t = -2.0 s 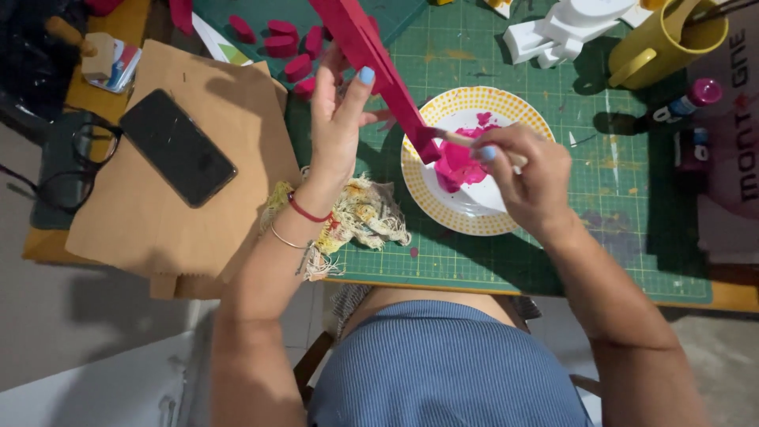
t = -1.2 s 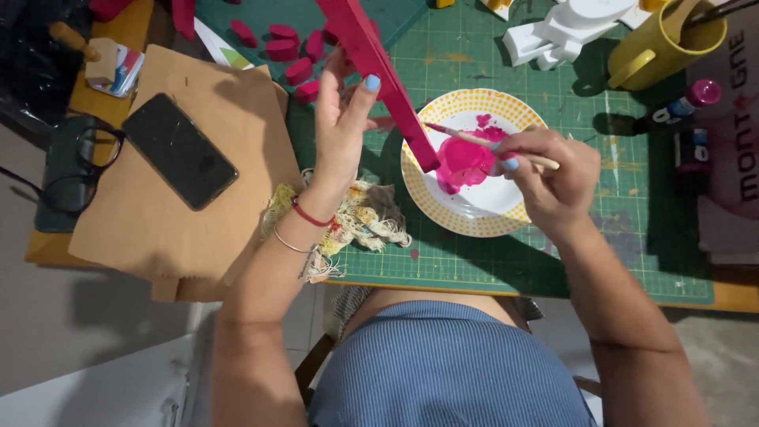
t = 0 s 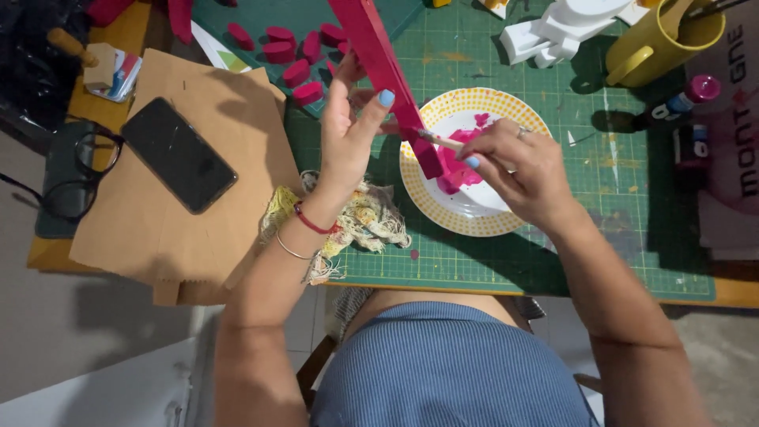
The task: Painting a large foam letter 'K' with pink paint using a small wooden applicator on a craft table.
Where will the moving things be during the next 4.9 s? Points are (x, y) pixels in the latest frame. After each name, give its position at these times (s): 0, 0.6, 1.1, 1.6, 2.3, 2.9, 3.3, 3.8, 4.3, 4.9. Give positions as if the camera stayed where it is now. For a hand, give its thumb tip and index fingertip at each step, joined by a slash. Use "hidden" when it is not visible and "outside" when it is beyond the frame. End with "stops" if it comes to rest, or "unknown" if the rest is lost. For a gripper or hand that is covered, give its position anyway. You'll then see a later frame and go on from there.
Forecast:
large pink foam letter K: (379, 68) (392, 68) (386, 65) (382, 69) (394, 70) (389, 68) (396, 66) (403, 77) (399, 81) (405, 89)
wooden-handled paintbrush: (457, 147) (453, 147) (484, 132) (502, 125) (478, 128) (493, 134) (486, 130) (516, 125) (488, 170) (501, 171)
left hand: (385, 96)/(363, 50) (398, 102)/(378, 56) (392, 99)/(371, 52) (382, 92)/(367, 53) (399, 103)/(380, 57) (394, 98)/(378, 61) (405, 112)/(384, 55) (397, 100)/(378, 44) (396, 104)/(380, 52) (394, 109)/(367, 55)
right hand: (470, 158)/(463, 155) (468, 159)/(461, 156) (504, 136)/(496, 138) (516, 137)/(509, 132) (507, 131)/(487, 131) (534, 135)/(511, 142) (530, 135)/(507, 138) (531, 111)/(515, 121) (500, 173)/(489, 169) (506, 177)/(501, 169)

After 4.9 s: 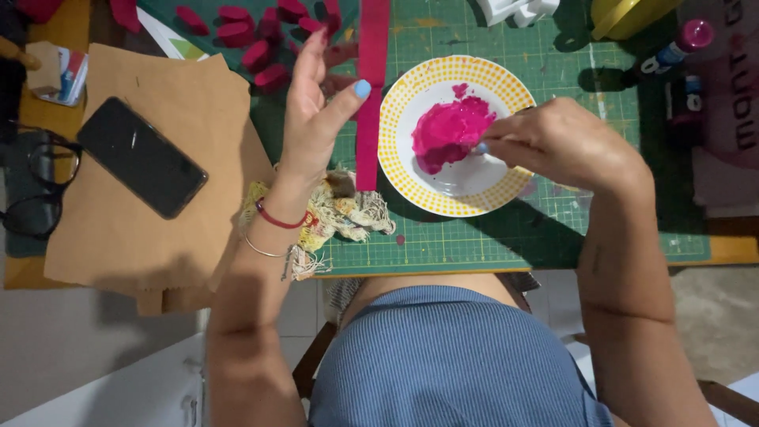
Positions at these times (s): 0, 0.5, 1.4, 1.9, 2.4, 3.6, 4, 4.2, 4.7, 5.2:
large pink foam letter K: (372, 62) (399, 64) (405, 57) (402, 52) (402, 55) (402, 46) (406, 45) stops
wooden-handled paintbrush: (484, 144) (503, 107) (474, 107) hidden hidden (490, 104) (476, 118) (465, 126) (461, 137) (468, 148)
left hand: (361, 85)/(327, 27) (380, 98)/(340, 38) (378, 101)/(348, 42) (382, 98)/(344, 37) (377, 101)/(344, 41) (378, 95)/(346, 32) (376, 97)/(343, 36) (377, 96)/(344, 37) (381, 100)/(346, 35) (384, 99)/(346, 37)
right hand: (489, 149)/(485, 141) (527, 120)/(509, 115) (499, 125)/(480, 119) outside outside (502, 103)/(502, 98) (473, 118)/(480, 113) (464, 125)/(465, 118) (469, 144)/(466, 135) (476, 160)/(468, 147)

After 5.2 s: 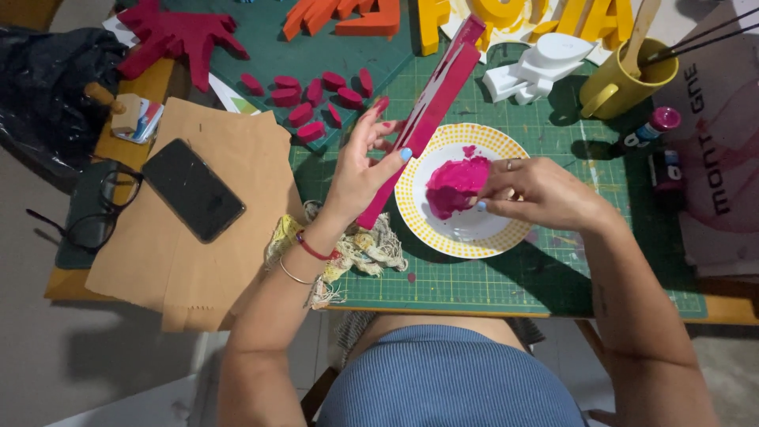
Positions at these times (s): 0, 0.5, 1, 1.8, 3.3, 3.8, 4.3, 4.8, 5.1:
large pink foam letter K: (429, 116) (431, 117) (432, 120) (439, 122) (425, 112) (421, 108) (416, 107) (416, 109) (411, 106)
wooden-handled paintbrush: (477, 199) (488, 195) (518, 162) (489, 157) (476, 161) (472, 162) (469, 166) (466, 166) (473, 159)
left hand: (407, 155)/(379, 106) (407, 155)/(378, 108) (406, 156)/(383, 108) (407, 163)/(382, 111) (410, 156)/(378, 101) (406, 153)/(373, 98) (404, 151)/(369, 98) stops
right hand: (483, 209)/(476, 198) (491, 201)/(487, 195) (538, 169)/(524, 169) (501, 179)/(492, 167) (492, 177)/(497, 171) (493, 179)/(497, 175) (483, 179)/(485, 175) (483, 185)/(484, 177) (492, 179)/(490, 172)

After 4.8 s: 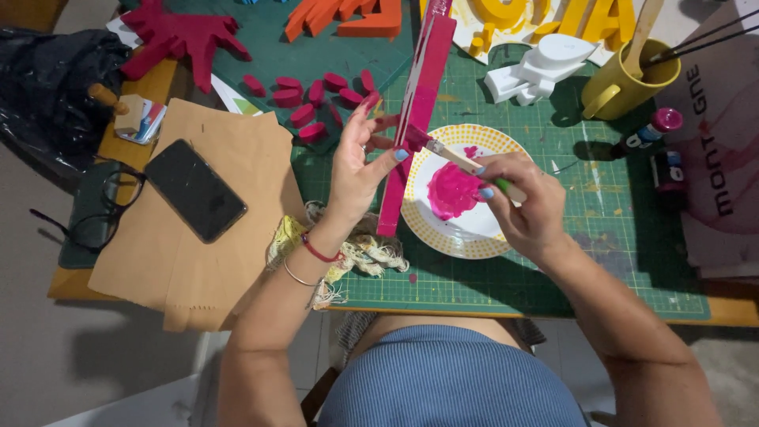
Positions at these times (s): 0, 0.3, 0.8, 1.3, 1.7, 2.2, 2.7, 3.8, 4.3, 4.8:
large pink foam letter K: (417, 109) (412, 106) (408, 107) (420, 112) (428, 117) (431, 117) (440, 125) (446, 126) stops
wooden-handled paintbrush: (467, 166) (475, 159) (480, 161) (498, 154) (504, 137) (519, 131) (528, 132) (577, 120) (584, 119) (595, 112)
left hand: (406, 151)/(370, 95) (398, 148)/(365, 96) (397, 147)/(365, 96) (398, 155)/(368, 103) (395, 162)/(372, 112) (401, 159)/(380, 110) (407, 163)/(390, 114) (414, 172)/(399, 115) (414, 172)/(401, 116) (416, 176)/(405, 120)
right hand: (484, 185)/(485, 177) (493, 179)/(492, 172) (499, 189)/(491, 174) (517, 170)/(511, 159) (527, 153)/(522, 141) (544, 146)/(539, 138) (540, 151)/(540, 138) (603, 132)/(596, 126) (614, 120)/(608, 122) (630, 112)/(621, 113)

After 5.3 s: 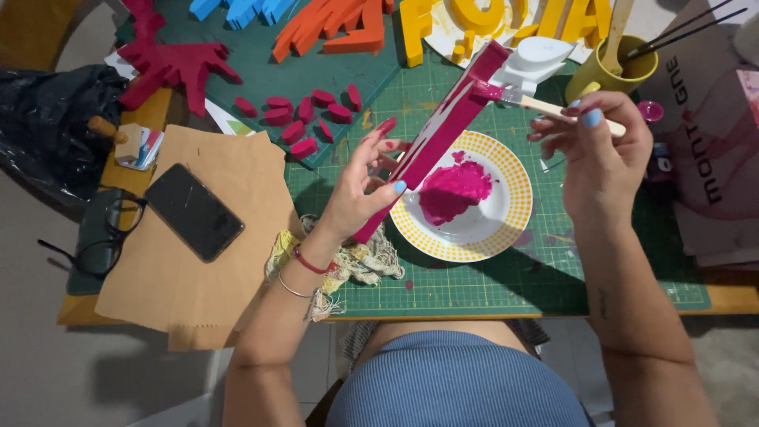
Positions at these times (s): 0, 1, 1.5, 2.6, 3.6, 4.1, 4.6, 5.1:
large pink foam letter K: (436, 138) (420, 135) (426, 142) (409, 127) (418, 129) (410, 124) stops
wooden-handled paintbrush: (550, 109) (557, 125) (552, 125) (525, 151) (506, 99) (549, 114) (540, 115) (484, 96)
left hand: (402, 181)/(390, 131) (382, 172)/(390, 123) (383, 178)/(398, 133) (373, 159)/(387, 125) (386, 168)/(391, 126) (374, 160)/(385, 123) (371, 156)/(385, 125) (377, 161)/(386, 125)
right hand: (588, 110)/(576, 110) (616, 139)/(575, 130) (599, 145)/(567, 128) (562, 168)/(539, 166) (500, 118)/(507, 112) (586, 134)/(552, 125) (590, 126)/(554, 119) (515, 130)/(494, 107)

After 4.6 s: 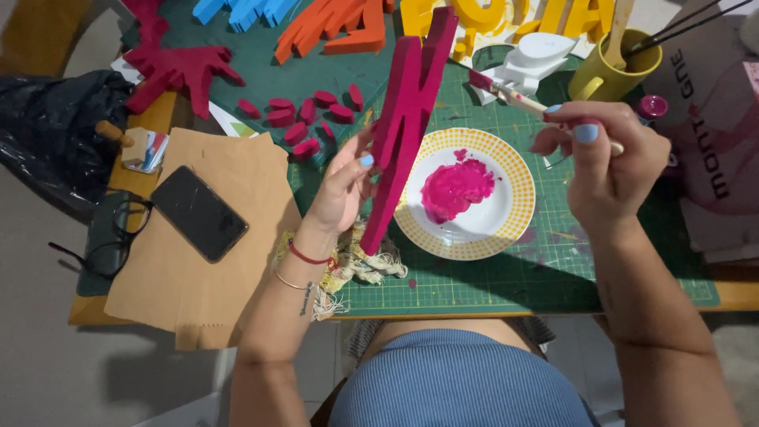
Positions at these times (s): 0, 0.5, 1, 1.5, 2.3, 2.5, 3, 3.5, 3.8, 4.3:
wooden-handled paintbrush: (541, 110) (484, 93) (474, 113) (489, 64) (508, 58) (495, 67) (469, 67) (482, 66) (484, 62) (500, 64)
right hand: (591, 121)/(556, 115) (516, 127)/(493, 103) (511, 126)/(490, 115) (530, 54)/(507, 60) (548, 59)/(524, 51) (523, 80)/(507, 64) (495, 84)/(484, 68) (515, 83)/(500, 67) (516, 79)/(499, 62) (537, 74)/(527, 65)

